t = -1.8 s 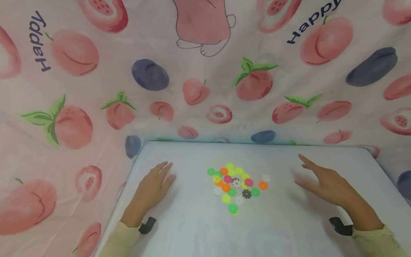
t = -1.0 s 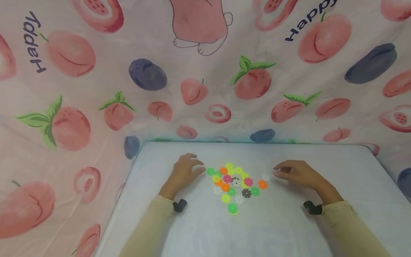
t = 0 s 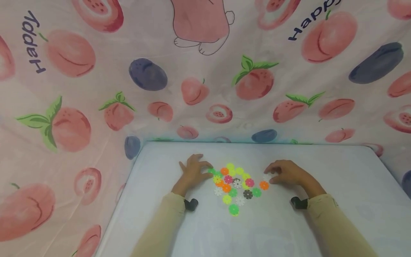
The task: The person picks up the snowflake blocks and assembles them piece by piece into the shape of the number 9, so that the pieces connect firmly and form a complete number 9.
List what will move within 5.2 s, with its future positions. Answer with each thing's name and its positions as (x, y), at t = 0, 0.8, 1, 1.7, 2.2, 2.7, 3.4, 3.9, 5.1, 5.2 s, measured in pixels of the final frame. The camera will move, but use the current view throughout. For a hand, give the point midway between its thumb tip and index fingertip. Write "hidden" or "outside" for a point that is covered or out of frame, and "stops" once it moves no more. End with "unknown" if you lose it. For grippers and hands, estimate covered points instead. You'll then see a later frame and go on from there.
green snowflake block: (211, 171) (210, 172) (209, 172) (212, 173) (217, 175) (222, 178) (231, 183) (235, 183) stops
white snowflake block: (267, 177) (270, 178) (270, 177) (268, 176) (262, 177) (258, 178) (248, 180) (243, 181) stops
left hand: (213, 172) (211, 172) (211, 171) (212, 172) (216, 173) (221, 176) (232, 178) (235, 179) stops
right hand: (267, 178) (271, 177) (272, 177) (270, 176) (264, 177) (260, 178) (250, 181) (246, 182) (245, 186) (245, 186)

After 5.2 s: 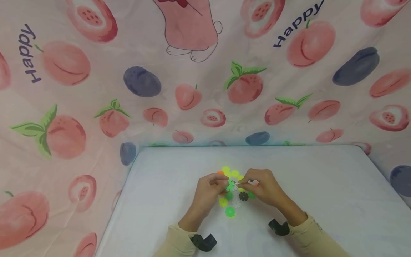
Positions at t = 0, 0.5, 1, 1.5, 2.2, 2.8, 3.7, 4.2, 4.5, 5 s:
green snowflake block: (231, 186) (229, 184) (229, 185) (232, 188) (227, 186) (224, 187) (221, 188) stops
white snowflake block: (237, 183) (236, 183) (234, 183) (235, 184) (234, 184) (230, 184) (227, 184) stops
right hand: (239, 187) (239, 186) (238, 186) (238, 186) (242, 183) (254, 179) (260, 186) stops

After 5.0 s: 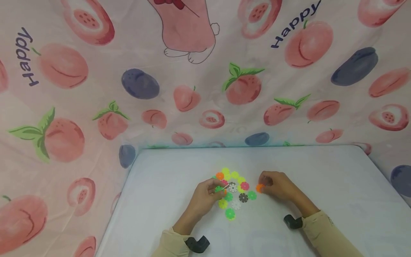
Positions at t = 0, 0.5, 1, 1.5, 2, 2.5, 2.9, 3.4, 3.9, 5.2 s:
white snowflake block: (225, 186) (225, 185) (219, 185) (225, 187) (231, 189) (231, 189) (231, 189) (232, 189) (231, 189) (230, 193)
orange snowflake block: (260, 188) (256, 186) (246, 184) (242, 183) (239, 184) (238, 185) (238, 185) (237, 185) stops
right hand: (261, 187) (256, 182) (248, 181) (243, 180) (241, 182) (240, 183) (241, 185) (242, 185) (240, 186) (238, 184)

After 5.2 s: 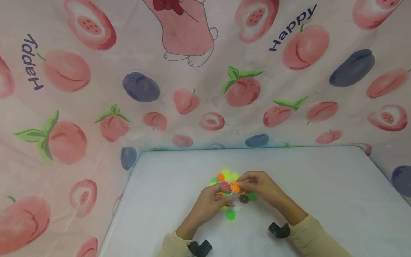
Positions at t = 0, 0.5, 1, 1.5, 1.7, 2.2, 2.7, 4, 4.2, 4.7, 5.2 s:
green snowflake block: (253, 197) (253, 197) (253, 197) (252, 196) (252, 196) (253, 195) (251, 193) (242, 190) (241, 189) (240, 190) (238, 192)
left hand: (233, 196) (230, 192) (231, 188) (230, 188) (229, 189) (230, 189) (229, 190) (234, 194) stops
right hand: (238, 185) (246, 183) (251, 189) (252, 196) (252, 197) (253, 196) (252, 192) (243, 189) (242, 190) (242, 191) (240, 194)

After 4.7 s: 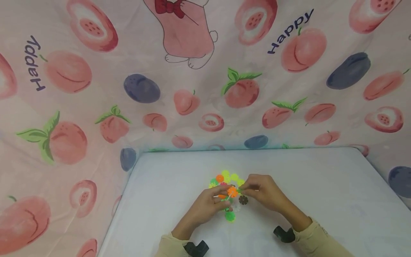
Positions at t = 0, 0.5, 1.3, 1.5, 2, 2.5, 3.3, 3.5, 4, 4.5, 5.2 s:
orange snowflake block: (232, 192) (233, 194) (231, 193) (231, 193) (227, 191) (222, 190) (223, 194) stops
green snowflake block: (240, 190) (237, 192) (235, 190) (235, 190) (232, 187) hidden hidden hidden (229, 189) stops
left hand: (233, 195) (233, 197) (232, 195) (231, 194) (228, 191) (220, 188) (220, 190) stops

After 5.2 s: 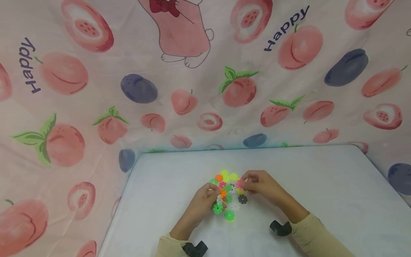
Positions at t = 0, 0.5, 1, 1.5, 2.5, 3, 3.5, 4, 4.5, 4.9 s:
green snowflake block: (218, 208) (217, 210) (218, 210) (218, 211) (221, 213) (222, 215) stops
orange snowflake block: (223, 193) (224, 196) (224, 195) (225, 196) (226, 200) (225, 202) (223, 201) stops
pink snowflake block: (240, 185) (236, 186) (236, 187) (236, 189) (233, 187) (231, 188) (225, 186) (223, 185) stops
right hand: (241, 184) (238, 186) (237, 187) (237, 188) (233, 187) (233, 188) (235, 185) (239, 189) (241, 195) (243, 200)

